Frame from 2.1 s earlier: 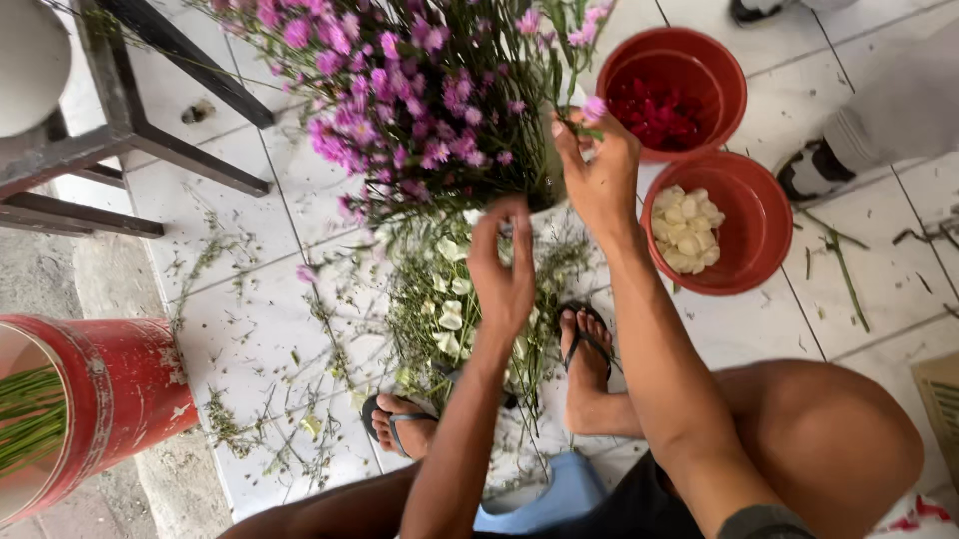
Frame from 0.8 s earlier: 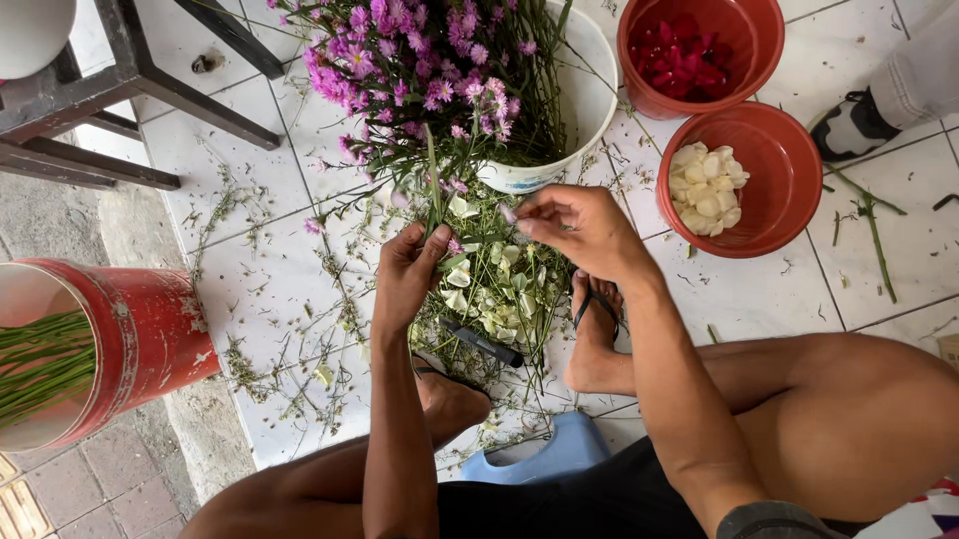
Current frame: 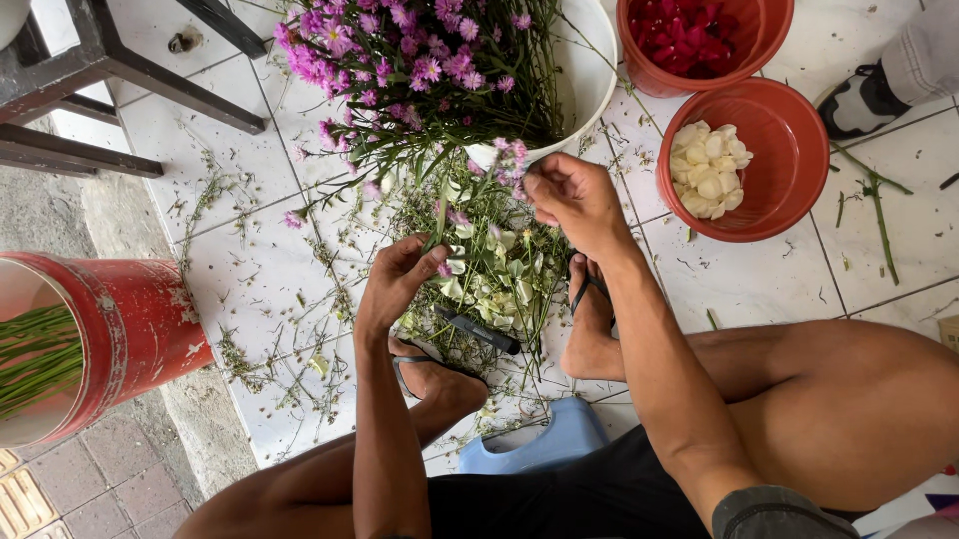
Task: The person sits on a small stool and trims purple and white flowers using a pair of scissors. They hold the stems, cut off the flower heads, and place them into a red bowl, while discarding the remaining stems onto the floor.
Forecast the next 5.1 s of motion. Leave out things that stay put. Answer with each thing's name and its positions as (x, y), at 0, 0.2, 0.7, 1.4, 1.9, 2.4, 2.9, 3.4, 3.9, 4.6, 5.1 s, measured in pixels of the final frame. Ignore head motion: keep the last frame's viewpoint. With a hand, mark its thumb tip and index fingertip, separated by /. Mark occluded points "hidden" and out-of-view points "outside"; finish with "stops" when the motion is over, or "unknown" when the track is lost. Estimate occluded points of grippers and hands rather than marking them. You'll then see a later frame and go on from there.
purple flower sprig: (468, 210) (468, 214) (469, 219) (463, 222) (460, 223) (480, 211) (436, 204) (417, 206) (424, 208) (429, 224) (436, 222)
dark-handled cutting tool: (481, 331) (481, 331) (481, 331) (481, 331) (481, 331) (481, 331) (481, 331) (460, 322) (467, 292) (454, 286) (441, 308)
left hand: (448, 247)/(446, 264) (441, 245)/(443, 263) (448, 251)/(443, 273) (438, 259)/(435, 276) (419, 257)/(430, 252) (458, 250)/(464, 233) (415, 244)/(423, 232) (403, 244)/(408, 230) (395, 250)/(397, 233) (394, 256)/(395, 250) (403, 255)/(405, 249)
right hand: (528, 186)/(524, 185) (534, 183)/(531, 176) (531, 185)/(529, 188) (520, 200)/(515, 201) (525, 259)/(523, 223) (488, 228)/(489, 222) (527, 224)/(511, 220) (466, 324)/(472, 312) (464, 308)/(472, 276) (474, 299)/(458, 274) (483, 206)/(477, 220)

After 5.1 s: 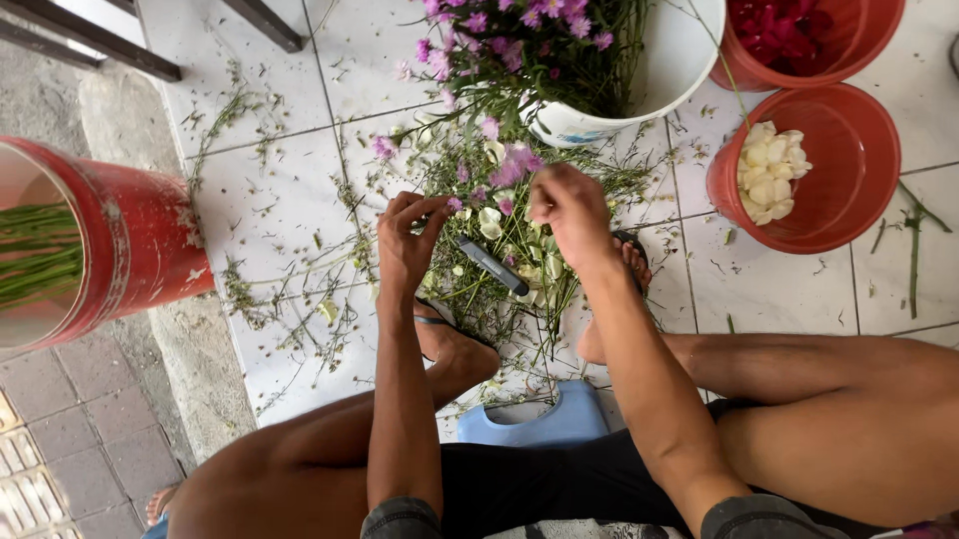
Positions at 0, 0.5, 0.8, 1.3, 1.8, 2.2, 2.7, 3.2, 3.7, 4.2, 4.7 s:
purple flower sprig: (489, 180) (466, 154) (351, 141) (322, 116) (343, 113) (346, 127) (442, 133) (463, 124) (406, 137) (443, 175) (440, 184)
left hand: (448, 209)/(451, 203) (476, 225)/(476, 207) (412, 197)/(414, 178) (379, 179)/(354, 151) (430, 181)/(449, 193) (442, 186)/(448, 196) (471, 204)/(466, 214) (476, 208)/(478, 191) (456, 205)/(473, 208) (453, 211)/(464, 218) (471, 217)/(481, 221)
right hand: (545, 171)/(535, 186) (475, 260)/(475, 242) (491, 245)/(487, 239) (469, 251)/(464, 243) (484, 237)/(476, 235) (553, 211)/(552, 213) (459, 222)/(481, 202) (477, 196)/(479, 188) (463, 212)/(465, 207) (533, 218)/(533, 212) (499, 177)/(486, 167)

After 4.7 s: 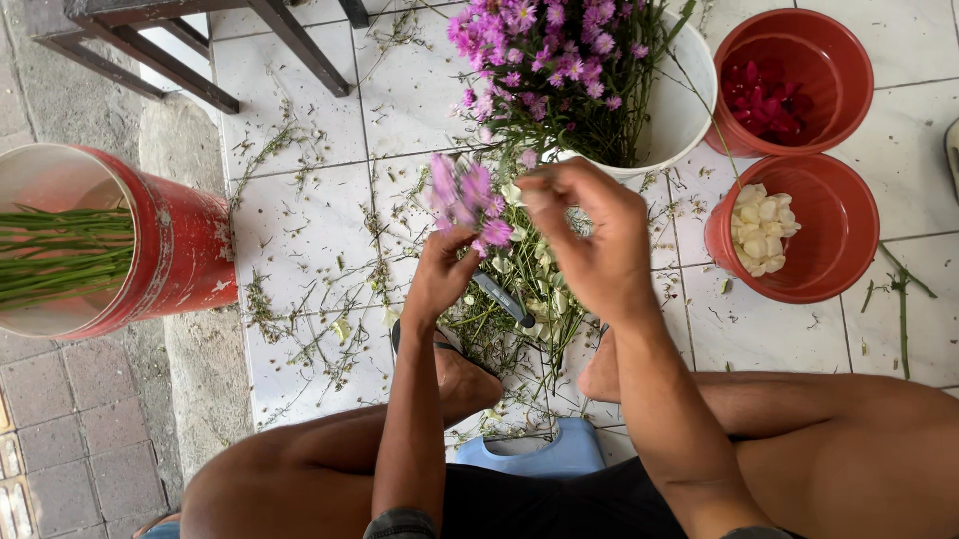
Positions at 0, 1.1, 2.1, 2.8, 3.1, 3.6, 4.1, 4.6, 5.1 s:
purple flower sprig: (468, 210) (307, 176) (335, 223) stops
long purple flower sprig: hidden hidden (936, 47) (452, 193) (430, 198) (355, 193) (254, 222) (297, 211) (354, 192)
left hand: (493, 240)/(501, 244) (344, 211)/(348, 207) (387, 224)/(373, 211) (488, 267)/(505, 273) (455, 260)/(477, 260) (414, 251)/(430, 248) (349, 264)/(363, 255) (379, 258)/(399, 251) (447, 269)/(443, 257)
right hand: (527, 194)/(517, 186) (567, 228)/(570, 216) outside (526, 288)/(498, 279) (512, 320)/(495, 324) (526, 309)/(527, 291) (538, 294)/(546, 301) (515, 312)/(522, 318) (471, 274)/(466, 267)

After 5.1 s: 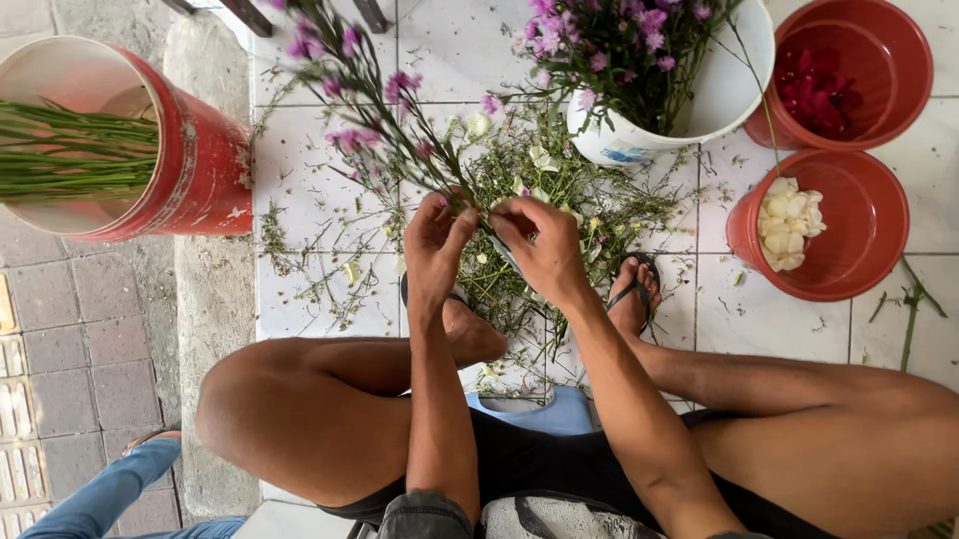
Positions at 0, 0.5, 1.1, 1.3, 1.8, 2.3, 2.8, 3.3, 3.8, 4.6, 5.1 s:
long purple flower sprig: (390, 120) (369, 126) (386, 131) (436, 129) (425, 153) (436, 147) (495, 149) (523, 151) (549, 164) (544, 169) (519, 167)
left hand: (473, 214)/(471, 202) (427, 193)/(441, 184) (435, 200)/(411, 168) (462, 205)/(437, 185) (474, 212)/(480, 216) (491, 209)/(495, 222) (518, 219)/(512, 232) (520, 216)/(517, 230) (524, 233)/(512, 246) (517, 230)/(523, 249) (506, 237)/(501, 263)
right hand: (496, 222)/(492, 214) (503, 254)/(498, 248) (487, 270)/(483, 276) (486, 278)/(480, 283) (531, 195)/(525, 190) (527, 186)/(518, 186) (564, 197)/(554, 200) (568, 201)/(583, 179) (543, 225)/(536, 201) (571, 203)/(560, 206) (529, 211)/(522, 200)

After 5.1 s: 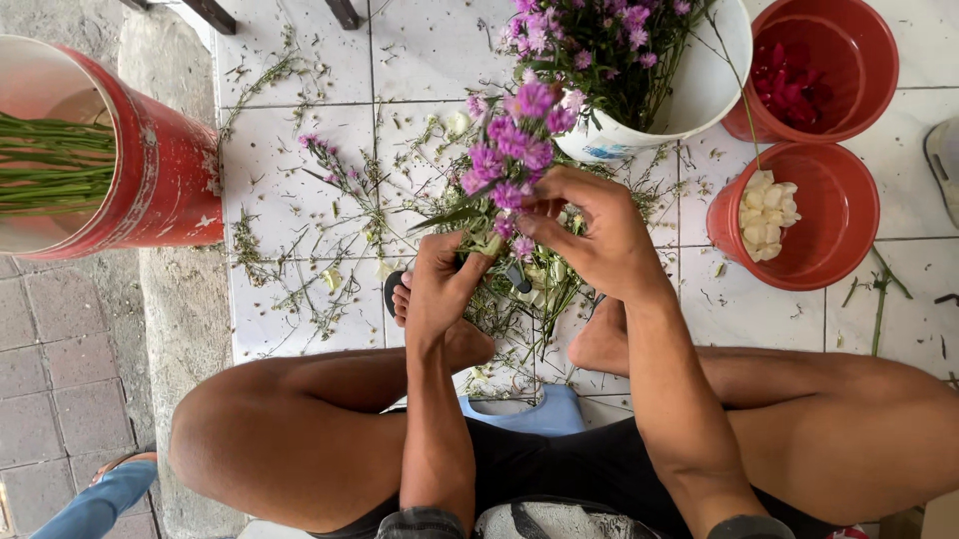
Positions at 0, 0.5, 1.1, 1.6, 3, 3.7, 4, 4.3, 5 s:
long purple flower sprig: (506, 172) (470, 171) (516, 178) (542, 200) (547, 182) (570, 193) (548, 185) (563, 197) (568, 200)
left hand: (495, 243)/(490, 270) (473, 239)/(476, 273) (490, 245)/(491, 275) (511, 253)/(507, 273) (489, 211)/(503, 195) (518, 219)/(524, 204) (495, 218)/(502, 205) (505, 221)/(514, 196) (509, 221)/(518, 200)
right hand: (519, 218)/(511, 207) (617, 170)/(595, 187) (543, 192)/(537, 184) (670, 168)/(662, 168) (615, 195)/(598, 202) (553, 223)/(549, 212) (658, 196)/(646, 193) (739, 171)/(657, 198) (592, 206)/(586, 210)

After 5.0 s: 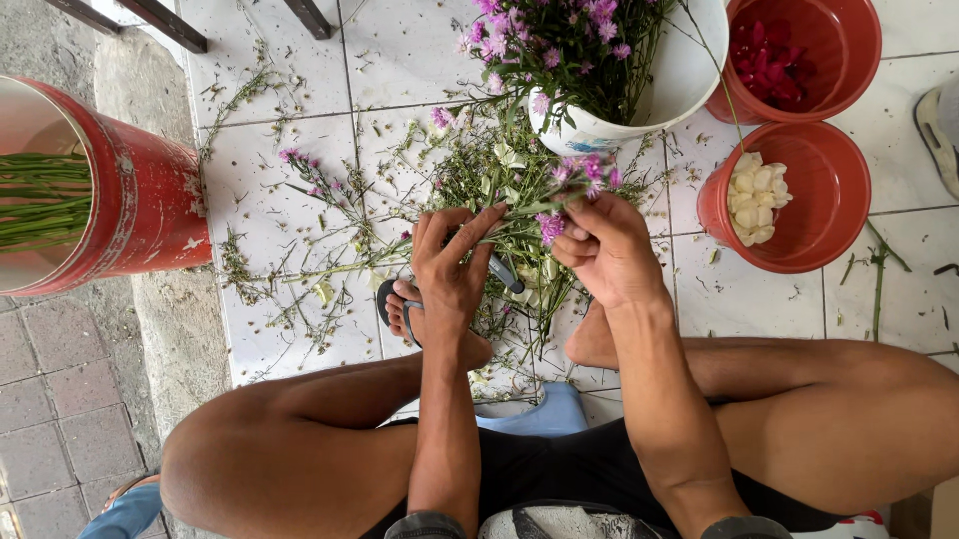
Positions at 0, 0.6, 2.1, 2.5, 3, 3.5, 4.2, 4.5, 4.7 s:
long purple flower sprig: (548, 202) (511, 192) (540, 207) (497, 211) (515, 238) (521, 249) (512, 276) (525, 272) (517, 272)
left hand: (491, 227)/(498, 205) (472, 222)/(476, 207) (486, 233)/(496, 219) (455, 230)/(462, 223) (464, 247)/(471, 242) (464, 277)/(470, 276) (466, 265)/(460, 276) (504, 286)/(502, 280) (488, 278)/(482, 296)
right hand: (573, 207)/(567, 211) (543, 205)/(538, 199) (527, 233)/(528, 236) (656, 247)/(636, 260) (572, 217)/(566, 215) (581, 222)/(571, 214) (572, 265)/(561, 276) (568, 250)/(554, 249) (569, 252)/(558, 253)

